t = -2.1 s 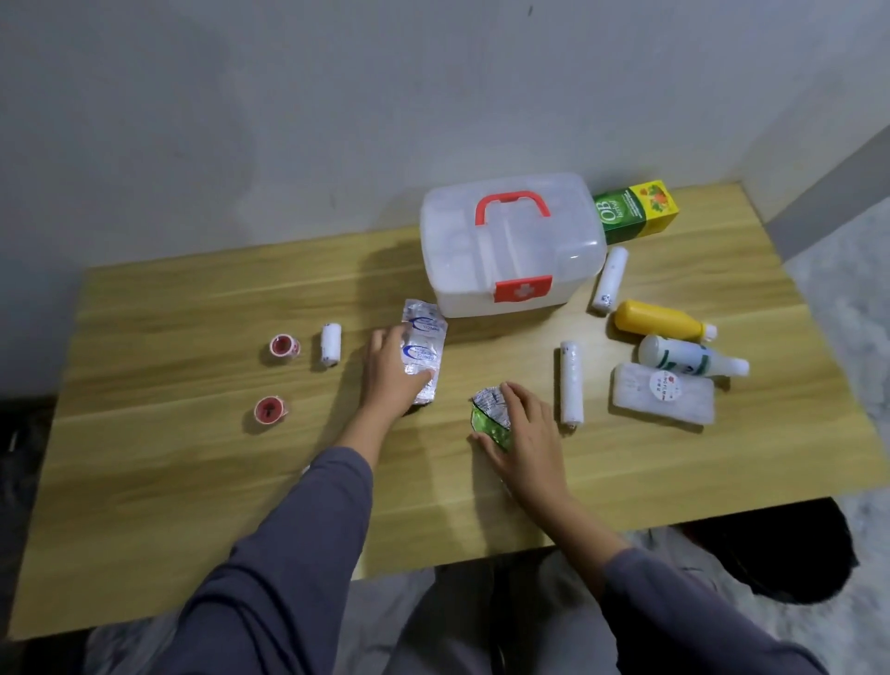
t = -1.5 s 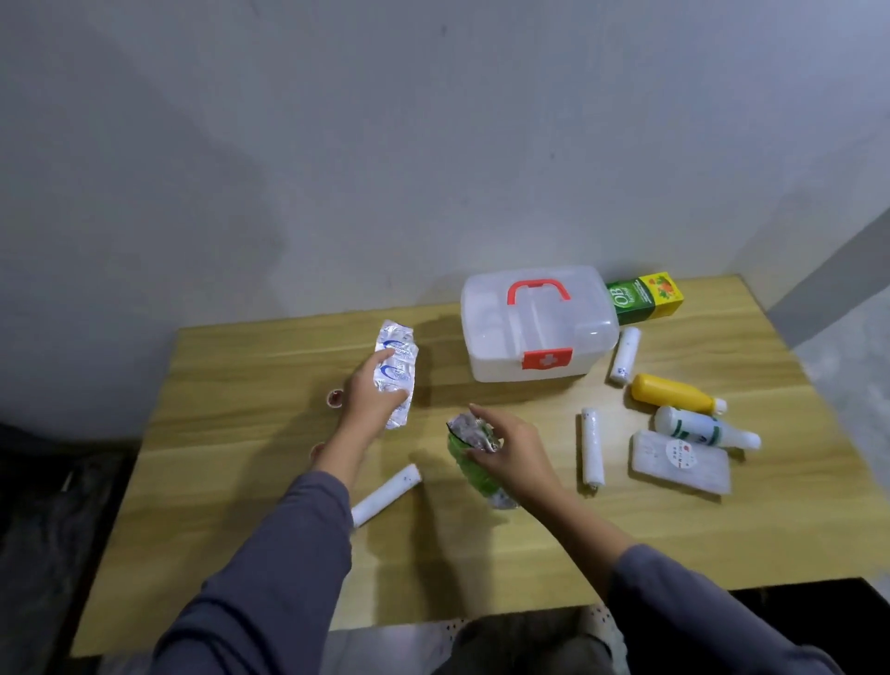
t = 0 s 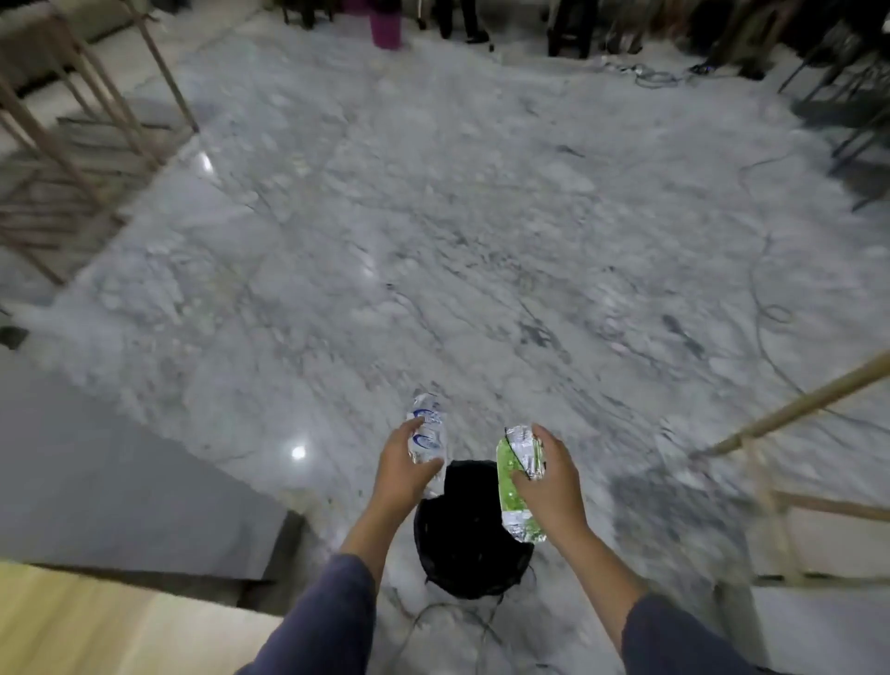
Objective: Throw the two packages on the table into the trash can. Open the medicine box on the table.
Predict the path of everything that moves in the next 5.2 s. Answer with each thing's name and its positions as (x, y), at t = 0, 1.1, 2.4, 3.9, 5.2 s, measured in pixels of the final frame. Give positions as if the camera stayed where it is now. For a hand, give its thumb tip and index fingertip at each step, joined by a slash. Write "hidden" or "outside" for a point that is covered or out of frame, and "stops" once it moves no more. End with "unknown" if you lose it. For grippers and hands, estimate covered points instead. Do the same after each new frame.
left hand: (435, 465)/(422, 424) (385, 461)/(352, 424) unknown
right hand: (513, 470)/(529, 426) (450, 469)/(469, 428) outside unknown

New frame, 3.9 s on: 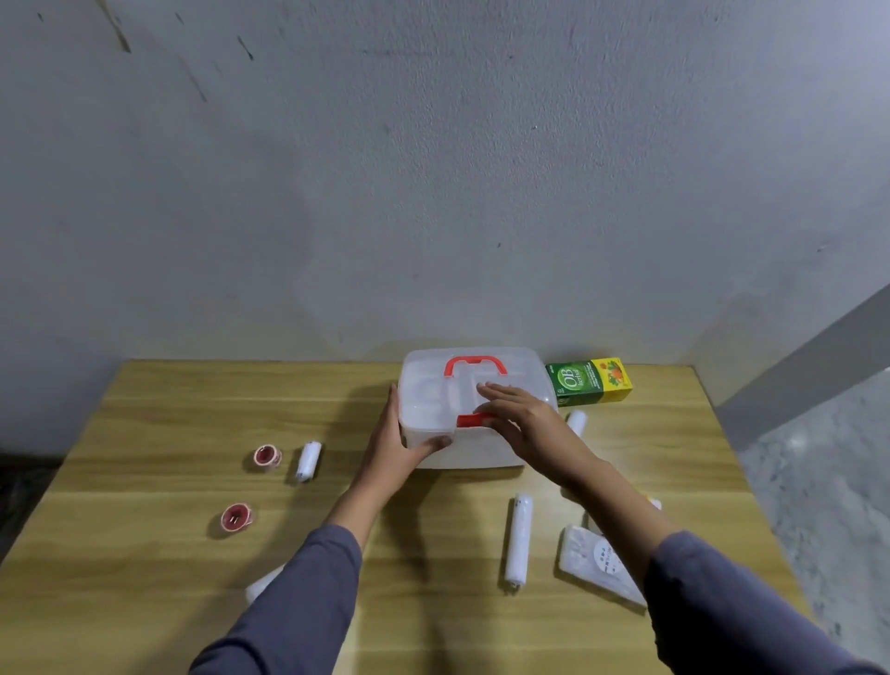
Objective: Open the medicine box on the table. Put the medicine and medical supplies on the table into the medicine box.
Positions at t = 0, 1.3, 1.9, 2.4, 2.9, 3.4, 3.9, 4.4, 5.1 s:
green and yellow medicine carton: (590, 381) (590, 381) (580, 375) (604, 369) (537, 396) (517, 406) (513, 411) (502, 416) (499, 418)
left hand: (453, 437)/(397, 381) (452, 445)/(396, 391) (466, 456)/(398, 389) (466, 461)/(403, 389) (470, 464)/(420, 386) (468, 462)/(405, 389) (468, 461)/(410, 390) stops
right hand: (486, 419)/(473, 411) (534, 301)/(534, 284) (568, 376)/(577, 353) (581, 391)/(596, 352) (509, 419)/(527, 367) (521, 432)/(522, 372) (517, 432)/(513, 376) (499, 437)/(508, 392) (582, 484)/(590, 466)

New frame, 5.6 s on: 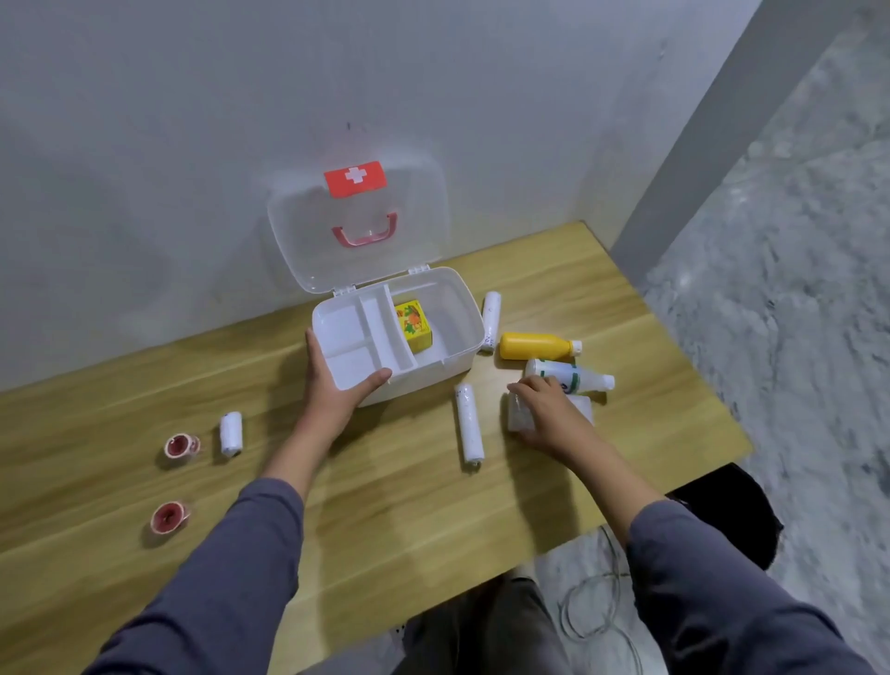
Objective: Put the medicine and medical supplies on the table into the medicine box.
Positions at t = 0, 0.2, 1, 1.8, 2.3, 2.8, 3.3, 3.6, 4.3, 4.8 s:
flat clear case with round label: (542, 412) (527, 411) (409, 310) (420, 313) stops
white bottle with green label: (567, 379) (567, 379) (567, 379) (567, 379) (550, 474) (536, 433) (501, 341) (449, 326) (422, 338) (423, 342)
yellow bottle with white cap: (537, 347) (537, 347) (537, 347) (537, 347) (537, 347) (537, 347) (537, 347) (537, 347) (536, 364) (536, 373)
left hand: (395, 371)/(315, 324) (395, 369)/(317, 323) (392, 366)/(336, 323) (392, 365)/(329, 328) (391, 364)/(326, 323) (391, 367)/(329, 323) (393, 366)/(327, 327) (394, 362)/(319, 331) stops
right hand: (523, 426)/(509, 382) (511, 427)/(505, 380) (407, 335)/(391, 287) (449, 341)/(446, 313) (527, 489)/(533, 450) (516, 453)/(512, 412) (484, 355)/(485, 320) (437, 344)/(432, 306) (412, 345)/(401, 325) (533, 395)/(534, 355)

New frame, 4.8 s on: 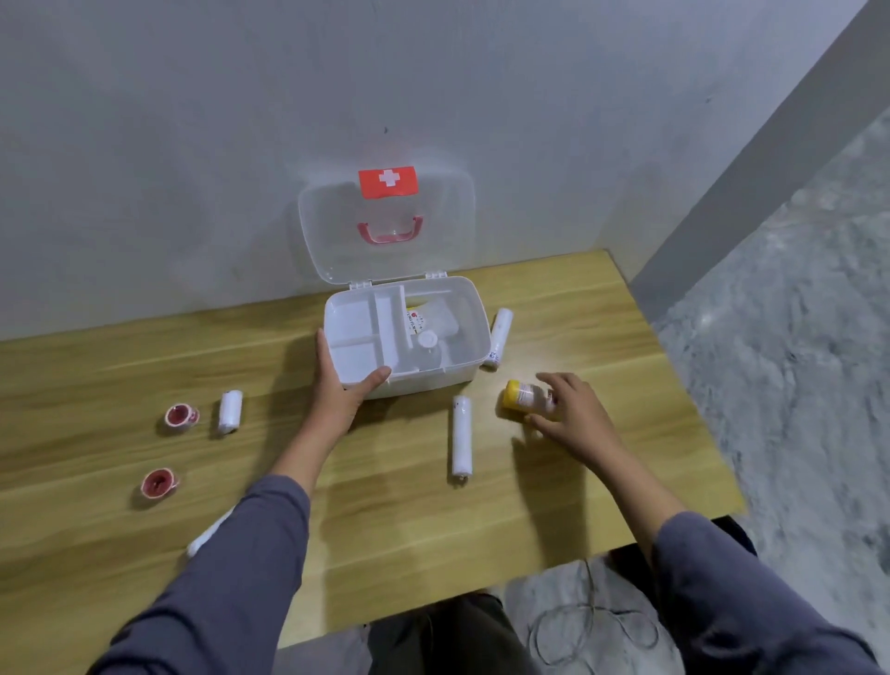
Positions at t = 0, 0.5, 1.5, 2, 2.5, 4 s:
yellow bottle with white cap: (535, 398) (536, 364) (454, 348) stops
long white gauze roll: (462, 437) (462, 437) (462, 437) (462, 437) (466, 420) (491, 263)
long white gauze roll: (498, 337) (498, 337) (498, 337) (498, 337) (498, 337) (501, 281)
right hand: (529, 418)/(537, 378) (532, 385)/(545, 356) (450, 338)/(450, 328) (461, 345)/(460, 324) (466, 433)/(477, 428) (474, 266)/(486, 269)

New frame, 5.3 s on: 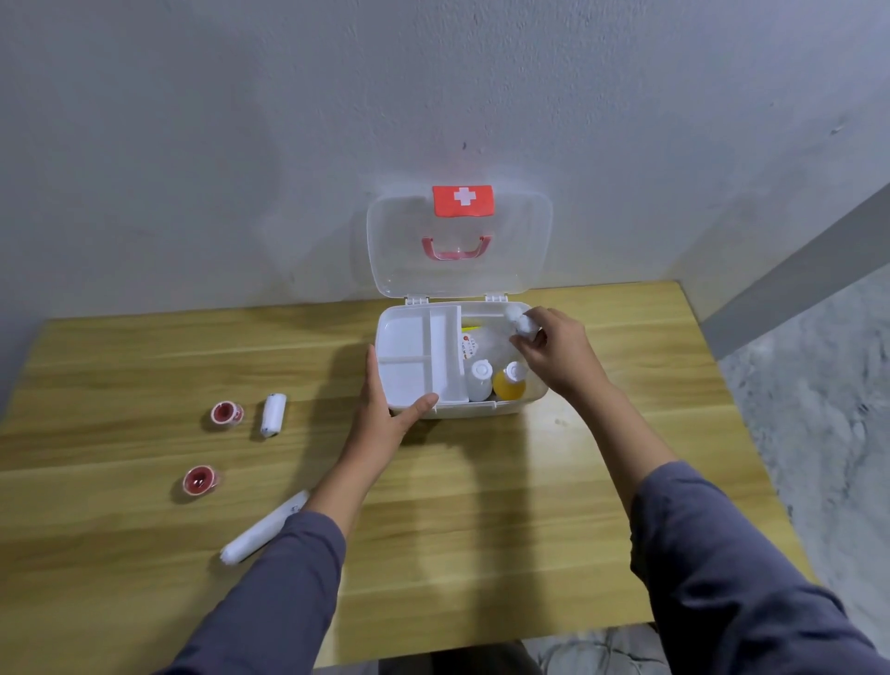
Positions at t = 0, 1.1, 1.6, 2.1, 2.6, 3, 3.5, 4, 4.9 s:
small red and white tape roll: (225, 413) (225, 413) (225, 413) (225, 413) (225, 413) (225, 413) (233, 395) (213, 374) (416, 334)
red and white tape roll: (199, 482) (199, 482) (199, 482) (199, 482) (199, 482) (199, 482) (231, 417) (211, 395) (402, 350)
left hand: (439, 395)/(376, 340) (437, 394)/(371, 341) (434, 390)/(365, 342) (435, 393)/(365, 345) (421, 403)/(363, 352) (239, 473)/(182, 446) (256, 399)/(216, 369) (232, 369)/(209, 356) (427, 343)/(399, 304)
right hand: (518, 338)/(522, 328) (536, 307)/(537, 291) (533, 320)/(528, 304) (538, 349)/(536, 319) (541, 361)/(539, 330) (544, 358)/(542, 336) (546, 359)/(538, 341) (546, 360)/(536, 341) (543, 356)/(530, 338)

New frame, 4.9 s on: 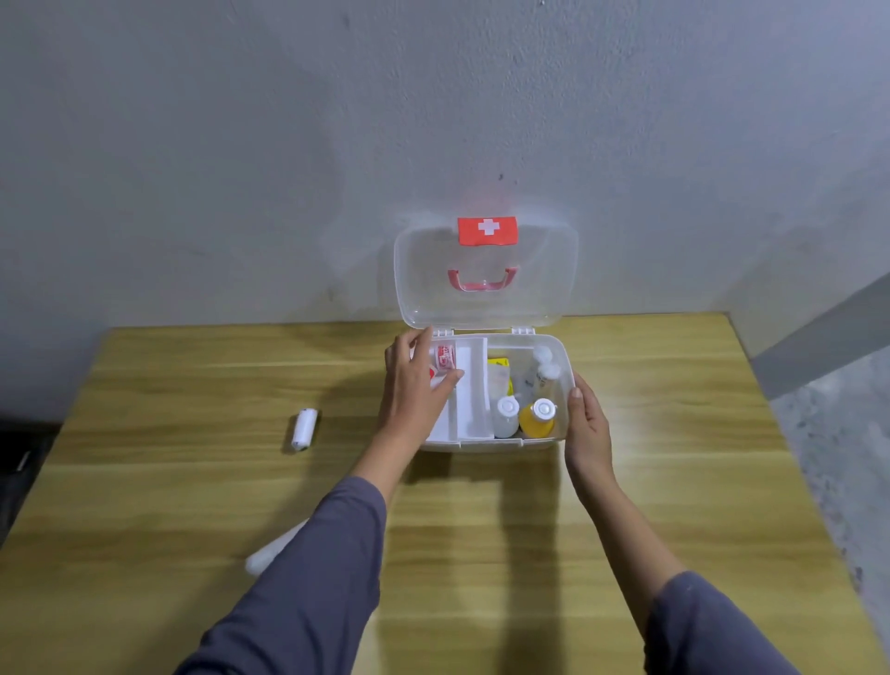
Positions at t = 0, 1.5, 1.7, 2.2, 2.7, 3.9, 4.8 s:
long white gauze roll: (277, 550) (277, 550) (277, 550) (277, 550) (277, 550) (381, 384) (467, 370)
left hand: (456, 368)/(430, 327) (457, 360)/(445, 336) (451, 353)/(439, 332) (442, 358)/(436, 344) (330, 458)/(314, 439) (392, 397)/(377, 371) (468, 384)/(453, 350)

